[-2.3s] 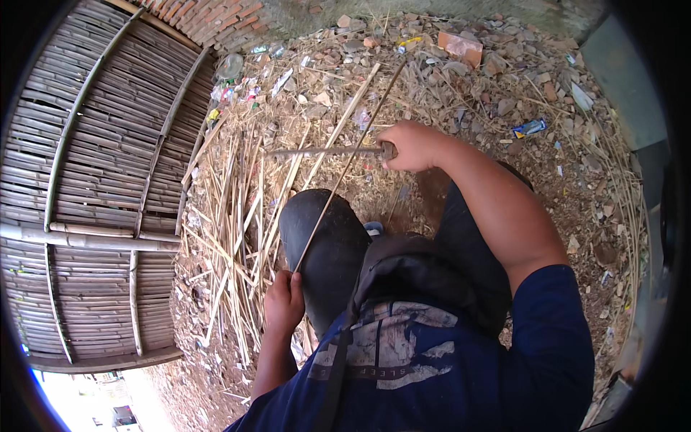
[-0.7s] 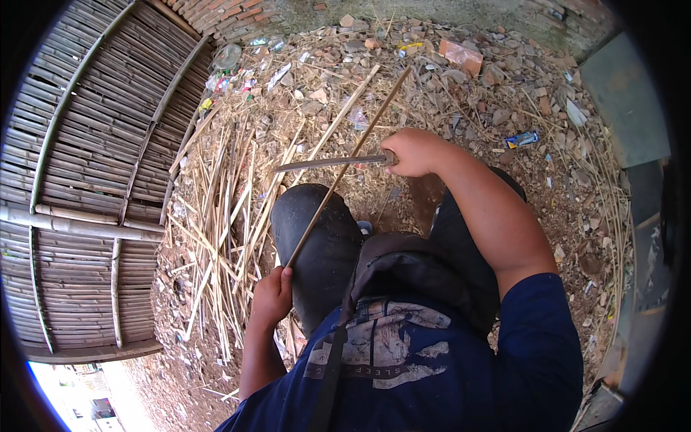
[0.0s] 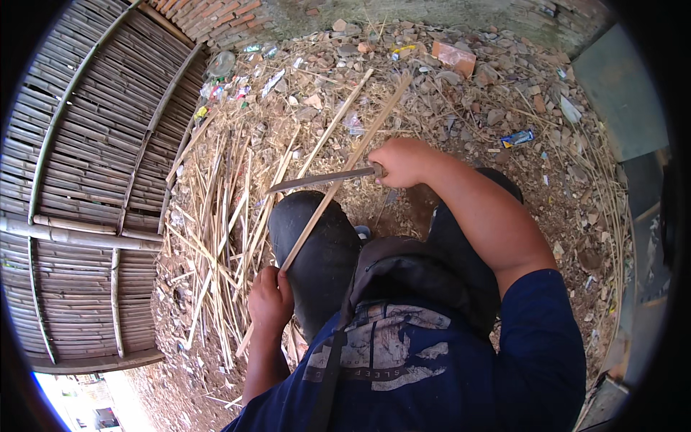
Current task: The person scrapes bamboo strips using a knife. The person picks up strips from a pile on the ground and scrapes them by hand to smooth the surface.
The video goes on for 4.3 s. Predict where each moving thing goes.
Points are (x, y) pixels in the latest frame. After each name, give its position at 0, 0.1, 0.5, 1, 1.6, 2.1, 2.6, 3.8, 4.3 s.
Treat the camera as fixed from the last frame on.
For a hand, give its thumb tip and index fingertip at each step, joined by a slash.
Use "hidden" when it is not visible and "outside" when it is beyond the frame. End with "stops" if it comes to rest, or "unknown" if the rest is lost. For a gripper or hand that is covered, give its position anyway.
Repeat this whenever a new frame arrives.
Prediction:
long knife with dark handle: (329, 177) (326, 185) (332, 162) (329, 180) (355, 144) (346, 130) (360, 133) (364, 153) (348, 152)
thin bamboo strip: (331, 194) (330, 199) (336, 180) (329, 191) (332, 194) (329, 184) (330, 191) (323, 179) (339, 184)
left hand: (282, 271)/(278, 276) (285, 268)/(279, 273) (287, 267)/(283, 275) (288, 269)/(282, 276) (290, 266)/(283, 272) (287, 267)/(283, 272) (282, 265)/(277, 269) (283, 271)/(281, 283) (286, 281)/(280, 289)
right hand: (385, 183)/(384, 172) (384, 185)/(382, 175) (385, 175)/(389, 163) (388, 183)/(381, 172) (393, 166)/(388, 154) (390, 160)/(385, 146) (400, 155)/(401, 151) (395, 164)/(387, 157) (409, 163)/(402, 158)

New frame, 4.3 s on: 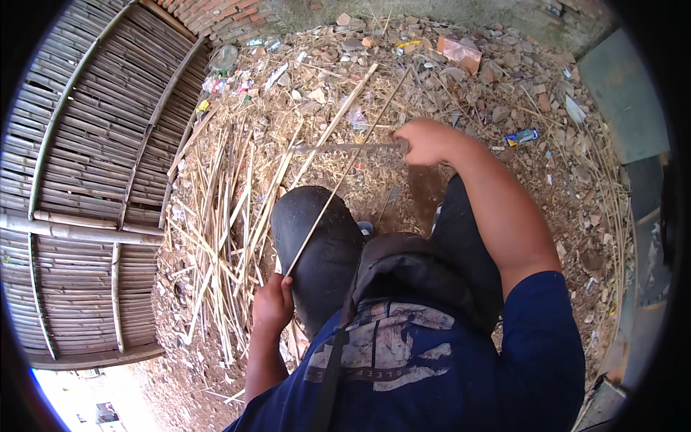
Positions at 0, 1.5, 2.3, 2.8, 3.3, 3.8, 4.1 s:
long knife with dark handle: (351, 147) (483, 74) (504, 87) (501, 89) (495, 90) (466, 103) (334, 153)
long pale bamboo strip: (303, 167) (303, 167) (303, 165) (333, 173) (331, 161) (292, 145) (297, 150)
left hand: (287, 277)/(281, 286) (300, 250)/(290, 248) (295, 212)/(282, 207) (301, 221)/(287, 214) (295, 217)/(290, 220) (266, 220)/(263, 226) (265, 249)/(264, 260)
right hand: (412, 159)/(405, 153) (483, 93)/(491, 105) (502, 107)/(509, 120) (498, 108)/(508, 121) (491, 108)/(500, 118) (454, 115)/(468, 110) (393, 168)/(398, 153)

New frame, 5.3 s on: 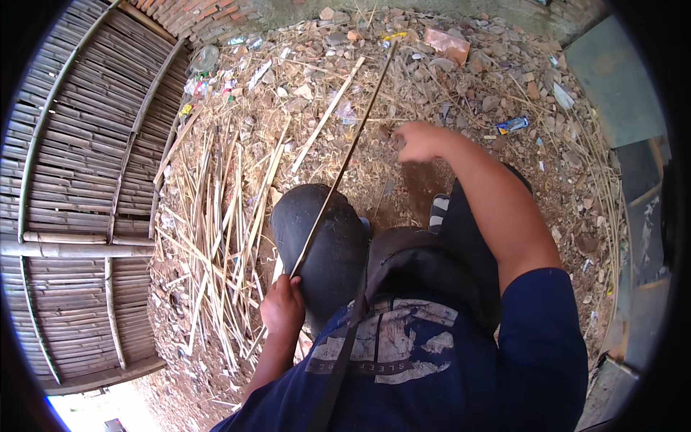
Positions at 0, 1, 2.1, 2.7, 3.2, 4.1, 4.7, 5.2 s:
long knife with dark handle: (373, 134) (347, 152) (326, 196) (368, 144) (370, 143) (327, 194) (353, 178) (369, 152)
long pale bamboo strip: (337, 181) (347, 180) (343, 179) (342, 172) (339, 171) (343, 182) (337, 165) (344, 169)
right hand: (406, 159)/(396, 146) (406, 170)/(403, 158) (389, 184)/(385, 175) (398, 165)/(396, 157) (397, 168)/(397, 158) (389, 188)/(387, 171) (394, 180)/(389, 172) (403, 167)/(393, 154)

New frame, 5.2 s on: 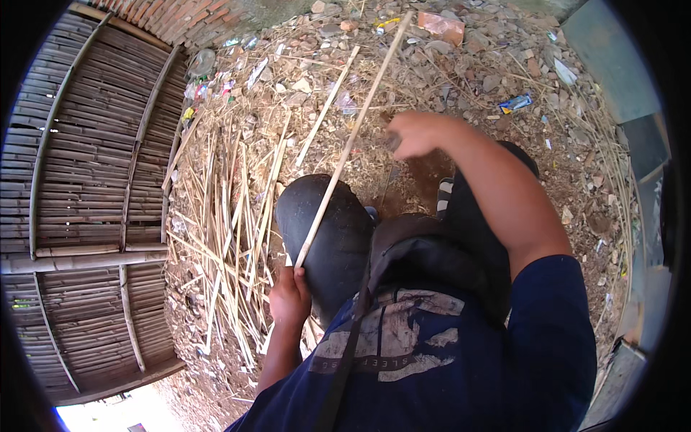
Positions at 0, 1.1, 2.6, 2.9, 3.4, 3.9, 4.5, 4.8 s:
long knife with dark handle: (367, 139) (342, 125) (356, 101) (333, 163) (354, 111) (356, 98) (372, 116) (364, 93)
long pale bamboo strip: (343, 159) (341, 161) (337, 151) (356, 166) (336, 155) (336, 161) (339, 164) (349, 153)
left hand: (298, 269)/(294, 277) (298, 270)/(295, 278) (290, 283)/(288, 292) (301, 281)/(297, 289) (301, 278)/(297, 290) (300, 278)/(295, 290) (294, 279)/(290, 289) (292, 281)/(288, 288)
right hand: (402, 152)/(391, 140) (404, 142)/(397, 131) (408, 132)/(407, 115) (398, 163)/(392, 145) (406, 147)/(408, 134) (406, 139)/(409, 129) (406, 153)/(401, 138) (413, 134)/(413, 124)

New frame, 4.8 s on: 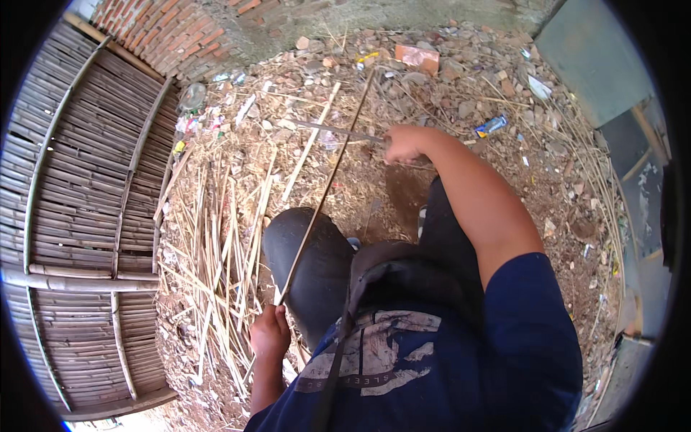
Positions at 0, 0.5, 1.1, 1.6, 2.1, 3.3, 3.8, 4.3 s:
long knife with dark handle: (340, 131) (331, 137) (312, 196) (341, 116) (348, 155) (303, 197) (302, 211) (315, 205)
long pale bamboo strip: (328, 188) (323, 187) (322, 188) (315, 192) (311, 194) (308, 198) (310, 200) (309, 218)
right hand: (386, 167)/(387, 157) (382, 171)/(388, 167) (378, 181)/(369, 176) (377, 147)/(384, 131) (369, 168)/(368, 160) (362, 184)/(358, 178) (361, 191)/(356, 185) (365, 182)/(363, 178)

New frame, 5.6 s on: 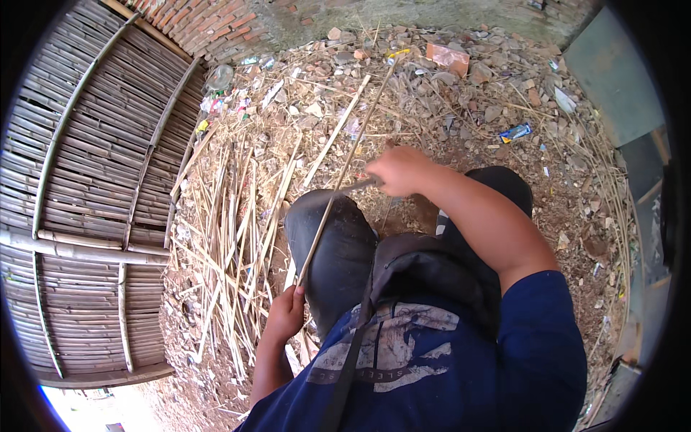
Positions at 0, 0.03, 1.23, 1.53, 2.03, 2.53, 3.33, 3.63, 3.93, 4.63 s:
long knife with dark handle: (340, 190) (336, 208) (349, 155) (356, 123) (341, 171) (339, 189) (333, 150) (367, 102) (359, 98) (355, 129)
long pale bamboo strip: (339, 184) (338, 185) (333, 184) (339, 191) (351, 188) (351, 185) (330, 182) (324, 193) (325, 188) (336, 191)
left hand: (300, 288)/(300, 300) (300, 289)/(301, 301) (297, 295)/(304, 315) (292, 300)/(300, 320) (302, 276)/(294, 281) (291, 280)/(292, 292) (288, 295)/(290, 306) (277, 303)/(282, 313) (283, 301)/(284, 307) (294, 274)/(294, 286)
right hand: (391, 185)/(386, 176) (389, 190)/(384, 182) (396, 161)/(394, 156) (405, 147)/(403, 141) (399, 164)/(393, 157) (395, 175)/(390, 169) (394, 158)/(391, 152) (411, 135)/(410, 127) (407, 131)/(411, 121) (413, 145)/(407, 138)

